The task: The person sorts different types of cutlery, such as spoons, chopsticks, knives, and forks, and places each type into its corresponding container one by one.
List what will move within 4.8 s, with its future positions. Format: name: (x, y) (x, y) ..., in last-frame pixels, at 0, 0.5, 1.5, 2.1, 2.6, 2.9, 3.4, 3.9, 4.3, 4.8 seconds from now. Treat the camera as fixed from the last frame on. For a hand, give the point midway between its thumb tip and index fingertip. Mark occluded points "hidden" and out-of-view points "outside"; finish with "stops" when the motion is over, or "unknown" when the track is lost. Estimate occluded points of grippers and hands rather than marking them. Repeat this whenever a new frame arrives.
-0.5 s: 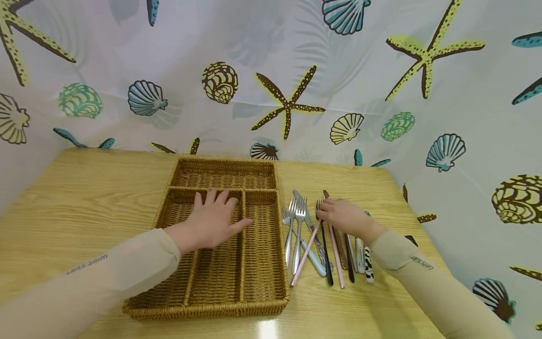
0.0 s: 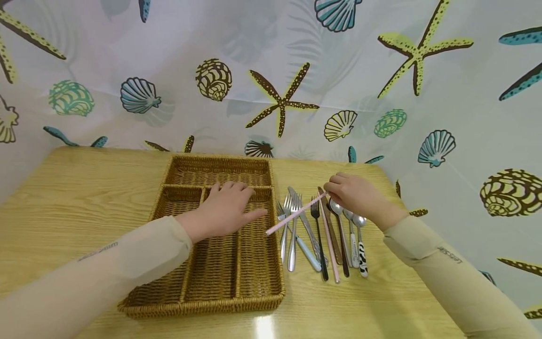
pink chopstick: (302, 209) (273, 197) (232, 176) (217, 184) hidden hidden hidden hidden hidden hidden
pink chopstick: (329, 243) (329, 243) (329, 243) (329, 243) (329, 243) (329, 243) (329, 243) (326, 247) (327, 238) (312, 234)
left hand: (262, 201) (256, 202) (204, 174) (203, 182) (201, 179) (201, 178) (201, 182) (206, 185) (211, 186) (217, 187)
right hand: (326, 193) (303, 193) (341, 201) (344, 208) (333, 214) (327, 219) (323, 223) (323, 228) (328, 223) (321, 219)

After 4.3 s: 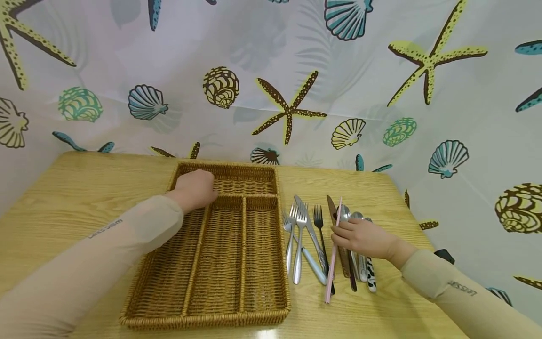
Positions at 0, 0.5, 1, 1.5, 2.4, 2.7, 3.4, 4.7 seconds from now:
pink chopstick: (335, 249) (319, 244) (303, 229) (280, 214) (262, 202) (256, 188) (233, 188) (232, 193)
left hand: (216, 194) (223, 194) (224, 193) (239, 196) (248, 197) (232, 185) (213, 187) (213, 186)
right hand: (336, 233) (328, 230) (314, 221) (299, 212) (278, 198) (301, 195) (321, 206) (347, 216)

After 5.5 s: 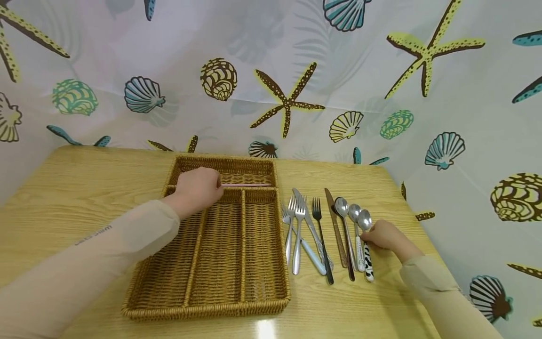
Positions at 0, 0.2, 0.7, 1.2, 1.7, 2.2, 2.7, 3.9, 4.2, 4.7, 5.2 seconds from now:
spoon with cow-print handle: (367, 245) (366, 244) (363, 236) (330, 224) (278, 217) (265, 213) (220, 216) (195, 233) (189, 237) stops
left hand: (221, 190) (224, 191) (232, 198) (247, 208) (265, 222) (262, 224) (224, 224) unknown
right hand: (363, 237) (361, 239) (359, 229) (330, 215) (284, 208) (271, 204) (279, 203) (319, 199) (343, 209) (354, 226) (351, 226)

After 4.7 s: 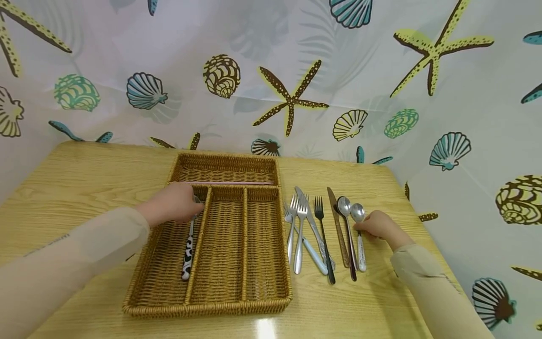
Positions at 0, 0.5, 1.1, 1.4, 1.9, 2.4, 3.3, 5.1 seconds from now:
spoon with white handle: (360, 236) (359, 234) (355, 220) (339, 216) (303, 217) (266, 216) (211, 220) (187, 245)
left hand: (200, 210) (207, 214) (217, 209) (233, 212) (256, 218) (261, 222) (215, 225) (193, 240)
right hand: (357, 225) (354, 225) (351, 210) (337, 207) (304, 205) (271, 202) (263, 198) (293, 199)

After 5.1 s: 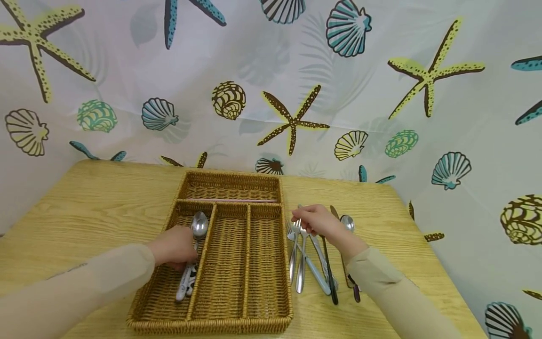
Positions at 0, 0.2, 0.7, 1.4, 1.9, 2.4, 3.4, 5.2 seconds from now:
plain steel spoon: (353, 250) (353, 250) (353, 250) (354, 250) (351, 238) (323, 234) (289, 232) (188, 242)
left hand: (196, 253) (201, 235) (217, 232) (218, 234) (221, 236) (224, 237) (242, 236) (195, 249)
right hand: (294, 215) (313, 211) (352, 237) (349, 238) (344, 226) (321, 222) (289, 217) (277, 211)

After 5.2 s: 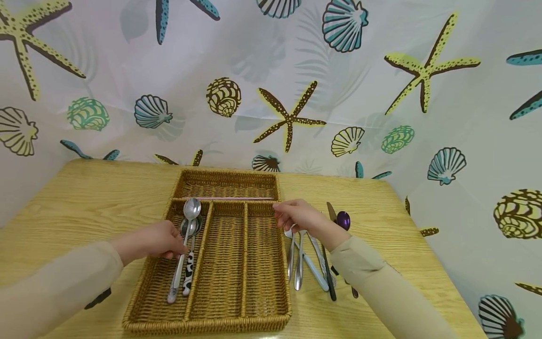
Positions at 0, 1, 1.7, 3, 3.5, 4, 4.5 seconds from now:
plain steel spoon: (185, 243) (184, 248) (196, 254) stops
purple spoon: (349, 252) (349, 252) (349, 252) (349, 251) (343, 244) (330, 241) (311, 234)
left hand: (192, 249) (198, 250) (197, 252) (216, 221) (218, 223) (227, 226) (239, 227)
right hand: (275, 209) (278, 214) (309, 214) (345, 236) (339, 230) (328, 225) (310, 219)

